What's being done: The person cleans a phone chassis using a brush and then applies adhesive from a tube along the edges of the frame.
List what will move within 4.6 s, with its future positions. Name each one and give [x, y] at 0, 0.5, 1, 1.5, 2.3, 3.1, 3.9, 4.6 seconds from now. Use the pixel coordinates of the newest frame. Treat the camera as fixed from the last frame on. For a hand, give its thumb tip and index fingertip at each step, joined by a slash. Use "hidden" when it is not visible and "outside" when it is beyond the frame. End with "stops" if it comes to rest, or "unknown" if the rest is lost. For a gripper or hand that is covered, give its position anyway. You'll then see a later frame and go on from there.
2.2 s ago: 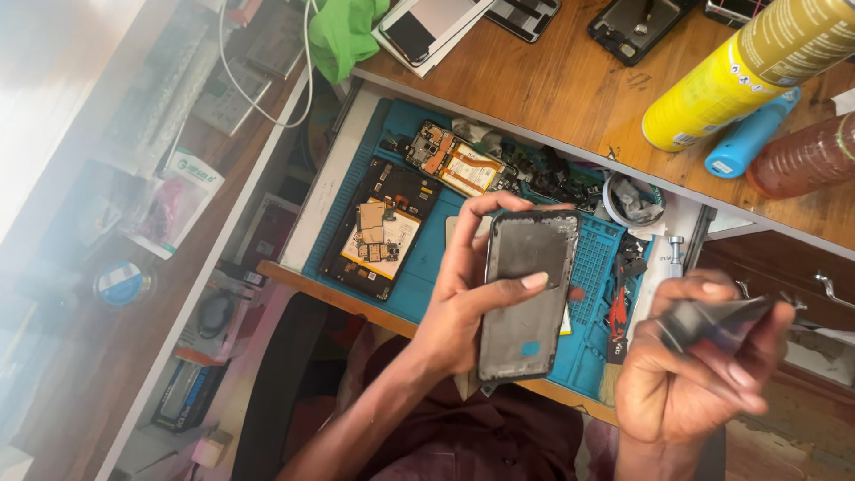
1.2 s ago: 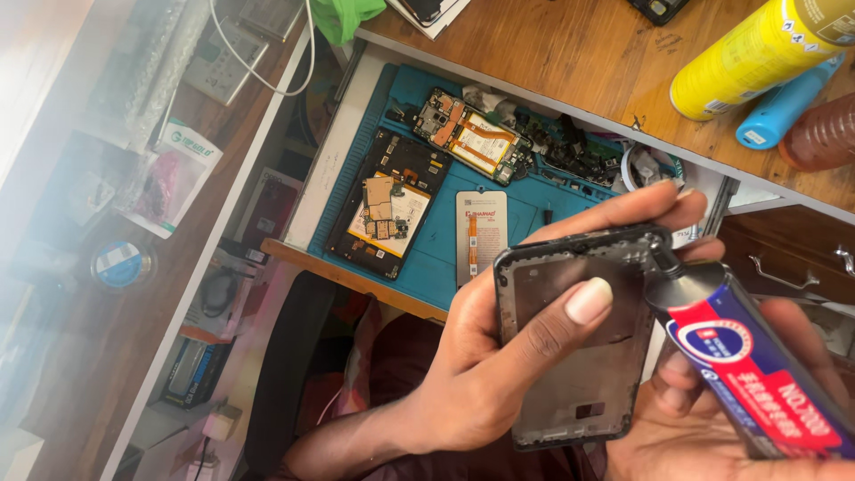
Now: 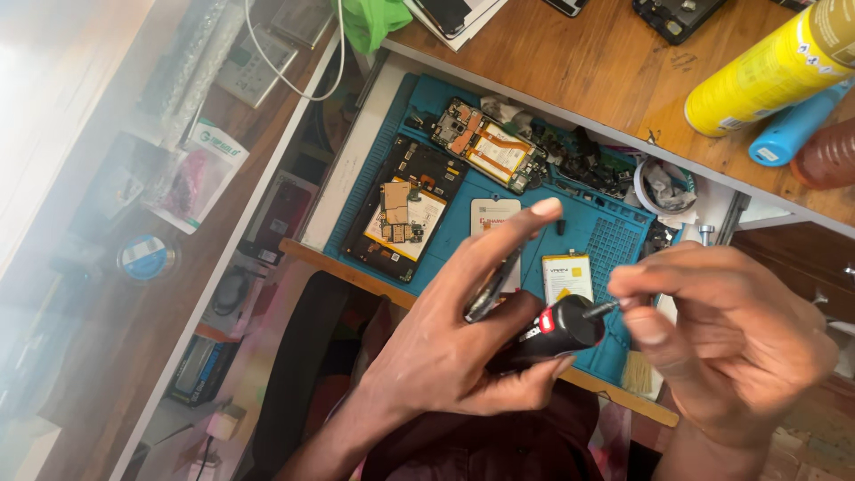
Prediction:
black and grey phone chassis: [492, 287] [505, 297] [521, 309] [515, 301] [526, 301] [495, 280] [569, 306] [597, 345]
blue and red adhesive tube: [548, 334] [550, 335] [559, 349] [557, 338] [573, 326] [541, 302] [716, 345] [747, 383]
left hand: [558, 358]/[525, 319] [538, 362]/[517, 316] [546, 375]/[528, 340] [537, 376]/[528, 321] [557, 371]/[548, 314] [560, 330]/[557, 289] [625, 323]/[597, 203] [596, 255]/[647, 207]
right hand: [647, 318]/[657, 277] [629, 306]/[642, 293] [710, 308]/[728, 301] [630, 327]/[645, 308] [703, 317]/[730, 305] [854, 332]/outside [790, 338]/[746, 308] [812, 337]/[712, 318]

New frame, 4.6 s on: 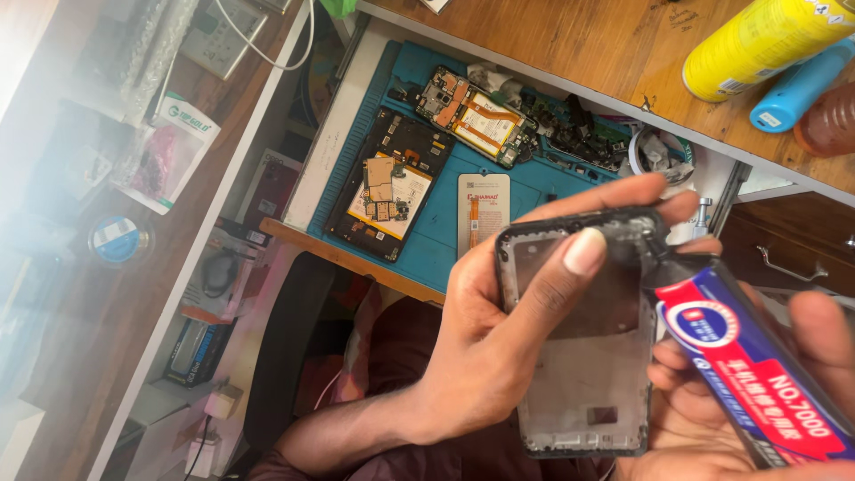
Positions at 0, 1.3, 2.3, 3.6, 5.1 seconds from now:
blue and red adhesive tube: [745, 363] [704, 372] [703, 373] [693, 368] [692, 369]
right hand: [816, 316]/[711, 298] [760, 349]/[646, 370] [776, 348]/[670, 352] [757, 345]/[652, 354] [761, 343]/[688, 313]

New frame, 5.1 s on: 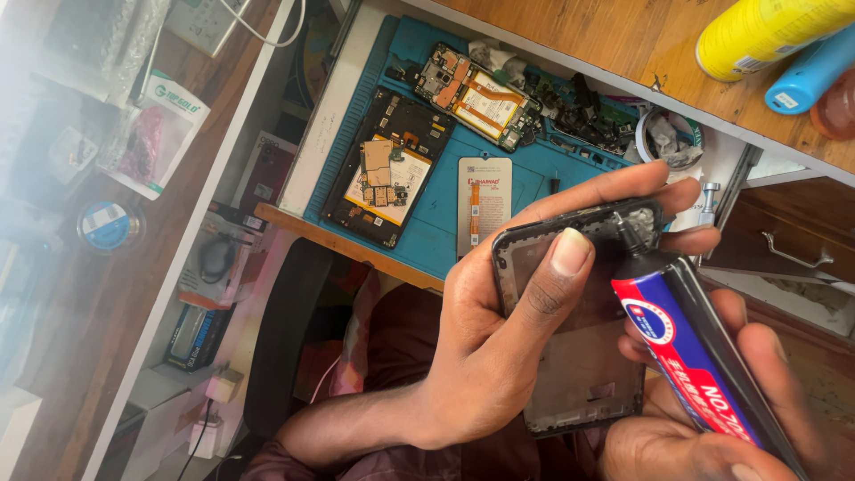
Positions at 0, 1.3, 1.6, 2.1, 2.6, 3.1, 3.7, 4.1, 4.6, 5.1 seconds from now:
black and grey phone chassis: [583, 321] [581, 321] [581, 321] [580, 322] [580, 322] [578, 321] [578, 322] [572, 319] [576, 273] [625, 331]
blue and red adhesive tube: [695, 363] [713, 364] [713, 365] [720, 367] [717, 368] [719, 367] [715, 368] [707, 368] [745, 309] [816, 277]
left hand: [573, 238]/[642, 179] [567, 244]/[639, 183] [567, 243]/[638, 188] [564, 243]/[635, 180] [565, 243]/[636, 187] [559, 244]/[633, 184] [564, 242]/[635, 179] [555, 238]/[629, 169] [504, 235]/[522, 113] [560, 205]/[701, 248]
right hand: [767, 337]/[692, 306] [787, 328]/[690, 309] [784, 336]/[693, 313] [789, 333]/[676, 320] [782, 335]/[693, 314] [782, 336]/[670, 312] [792, 343]/[678, 324] [786, 356]/[664, 350] [773, 324]/[684, 311] [839, 326]/[737, 300]

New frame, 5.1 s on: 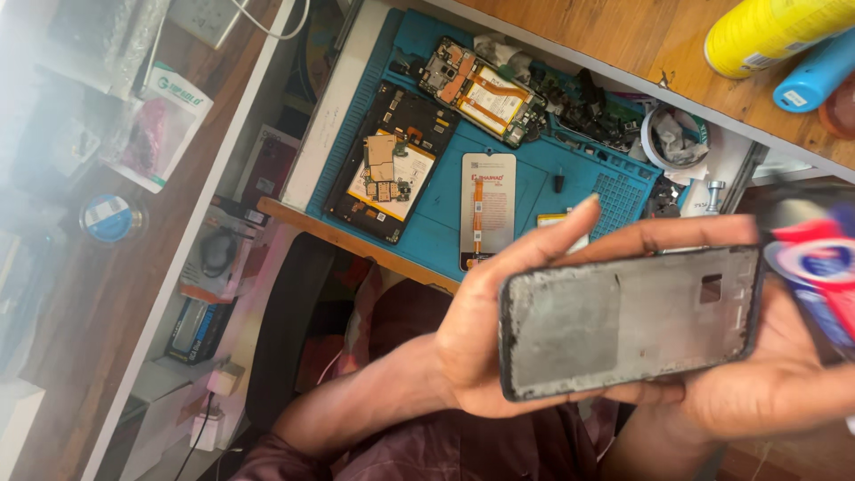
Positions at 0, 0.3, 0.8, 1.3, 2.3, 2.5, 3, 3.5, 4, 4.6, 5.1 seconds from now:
black and grey phone chassis: [631, 323] [611, 268] [612, 256] [606, 258] [609, 259] [606, 259] stops
blue and red adhesive tube: [818, 274] [751, 375] [659, 357] [654, 356] [652, 364] [655, 358] [658, 358] [666, 357] stops
left hand: [568, 198]/[707, 241] [561, 170]/[681, 189] [570, 167]/[676, 179] [565, 171]/[671, 174] [566, 177]/[673, 175] [563, 173]/[671, 176] [563, 174]/[668, 181] [560, 177]/[670, 181] [558, 182]/[668, 185] stops
right hand: [840, 322]/[739, 297] [816, 412]/[751, 340] [695, 405]/[657, 333] [684, 396]/[648, 326] [694, 407]/[657, 327] [690, 402]/[652, 326] [698, 401]/[661, 328] [706, 404]/[667, 330] [710, 407]/[669, 332] [712, 405]/[669, 331] [715, 402]/[670, 329]

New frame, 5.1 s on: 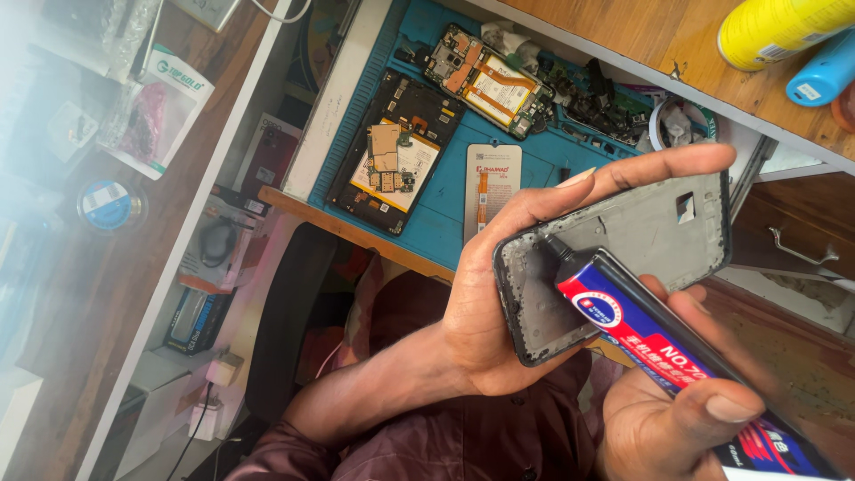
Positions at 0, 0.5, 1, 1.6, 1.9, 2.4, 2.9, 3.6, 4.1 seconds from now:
blue and red adhesive tube: [679, 359] [686, 353] [684, 354] [688, 353] [688, 353] [701, 349] [695, 352] [710, 344] [710, 348]
right hand: [727, 407]/[678, 329] [736, 403]/[686, 326] [739, 401]/[683, 323] [737, 406]/[684, 328] [751, 399]/[688, 322] [749, 401]/[693, 328] [749, 403]/[694, 322] [754, 404]/[695, 325] [760, 406]/[701, 324]

